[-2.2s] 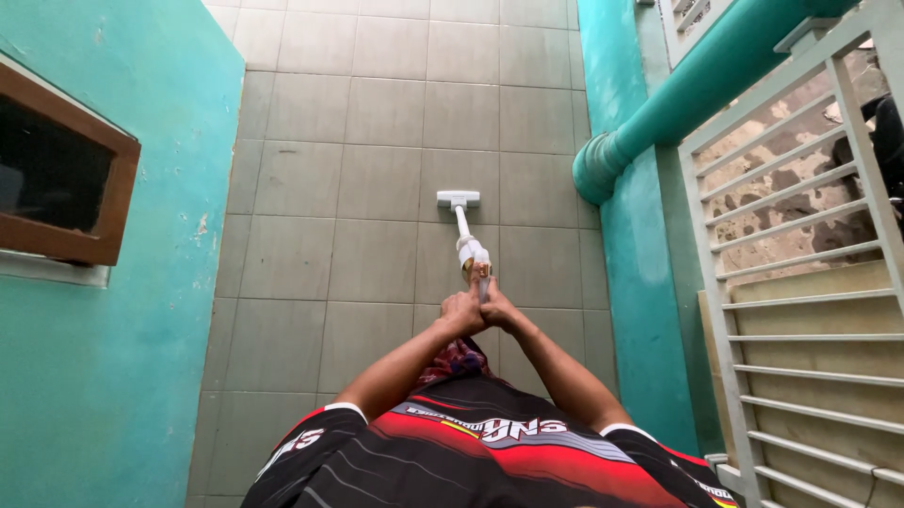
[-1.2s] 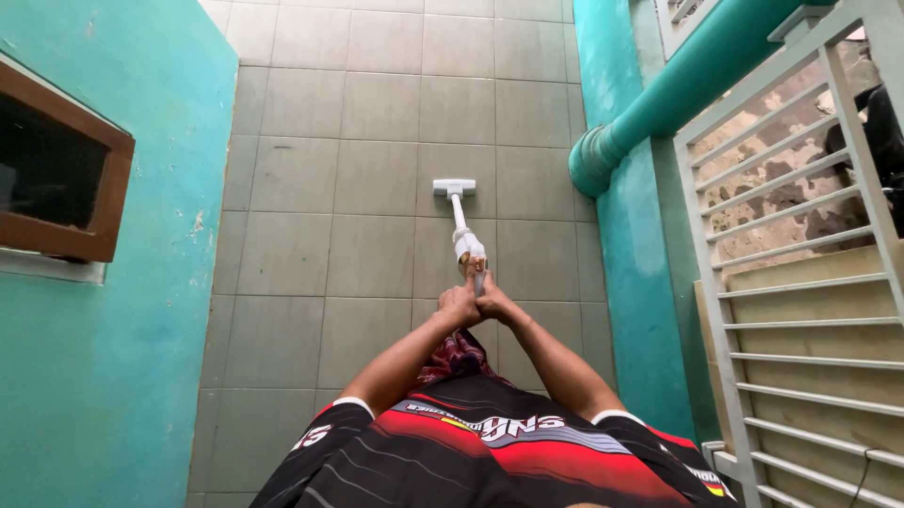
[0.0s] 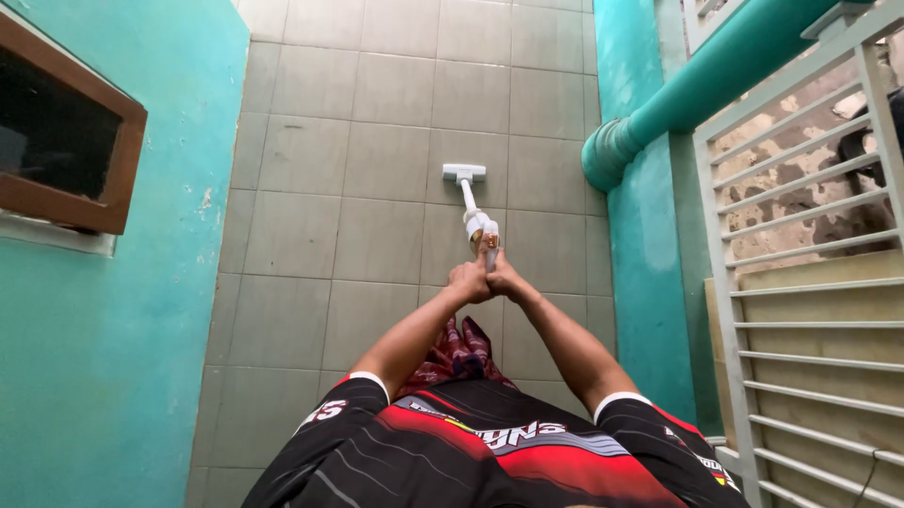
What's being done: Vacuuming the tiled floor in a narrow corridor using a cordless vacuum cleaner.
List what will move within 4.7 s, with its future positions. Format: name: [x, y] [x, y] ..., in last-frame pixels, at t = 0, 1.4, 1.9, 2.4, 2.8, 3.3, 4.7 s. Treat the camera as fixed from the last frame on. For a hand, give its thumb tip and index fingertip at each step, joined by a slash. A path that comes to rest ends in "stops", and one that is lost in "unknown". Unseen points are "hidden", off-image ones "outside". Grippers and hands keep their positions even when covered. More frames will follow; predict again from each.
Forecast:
left hand: [492, 289]/[482, 240] [493, 298]/[480, 242] [492, 294]/[476, 239] [496, 302]/[478, 246] [490, 309]/[473, 250] [487, 302]/[471, 243] [490, 299]/[473, 272]
right hand: [476, 276]/[488, 248] [472, 284]/[487, 245] [471, 282]/[490, 242] [477, 290]/[490, 254] [471, 297]/[485, 259] [469, 288]/[482, 252] [468, 280]/[484, 258]

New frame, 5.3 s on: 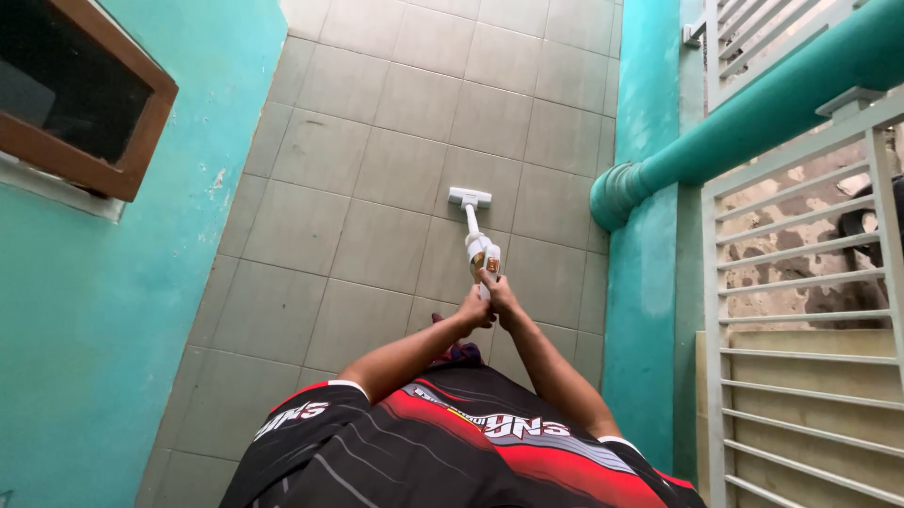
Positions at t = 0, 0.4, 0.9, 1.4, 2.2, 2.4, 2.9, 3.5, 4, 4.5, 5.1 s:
left hand: [497, 298]/[490, 293] [505, 290]/[506, 286] [505, 300]/[495, 290] [501, 316]/[503, 307] [503, 305]/[496, 290] [507, 308]/[500, 305] [502, 316]/[500, 301] [505, 315]/[502, 304] [507, 300]/[494, 294] stops
right hand: [481, 270]/[481, 275] [480, 273]/[513, 243] [482, 277]/[506, 241] [473, 287]/[505, 252] [473, 282]/[508, 250] [485, 278]/[512, 247] [486, 281]/[511, 247] [485, 283]/[512, 250] [488, 273]/[515, 240] [475, 271]/[510, 242] [481, 270]/[509, 243]

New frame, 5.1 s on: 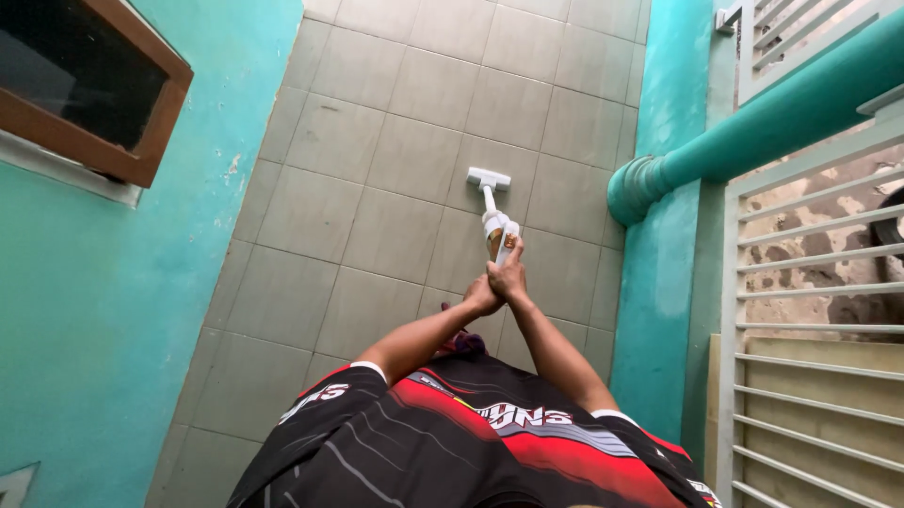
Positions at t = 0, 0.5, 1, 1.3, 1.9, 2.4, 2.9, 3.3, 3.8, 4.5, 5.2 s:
left hand: [512, 289]/[502, 284] [514, 299]/[502, 294] [513, 302]/[501, 296] [515, 293]/[502, 285] [516, 296]/[502, 289] [519, 300]/[505, 291] [519, 296]/[506, 285] [520, 302]/[505, 295] stops

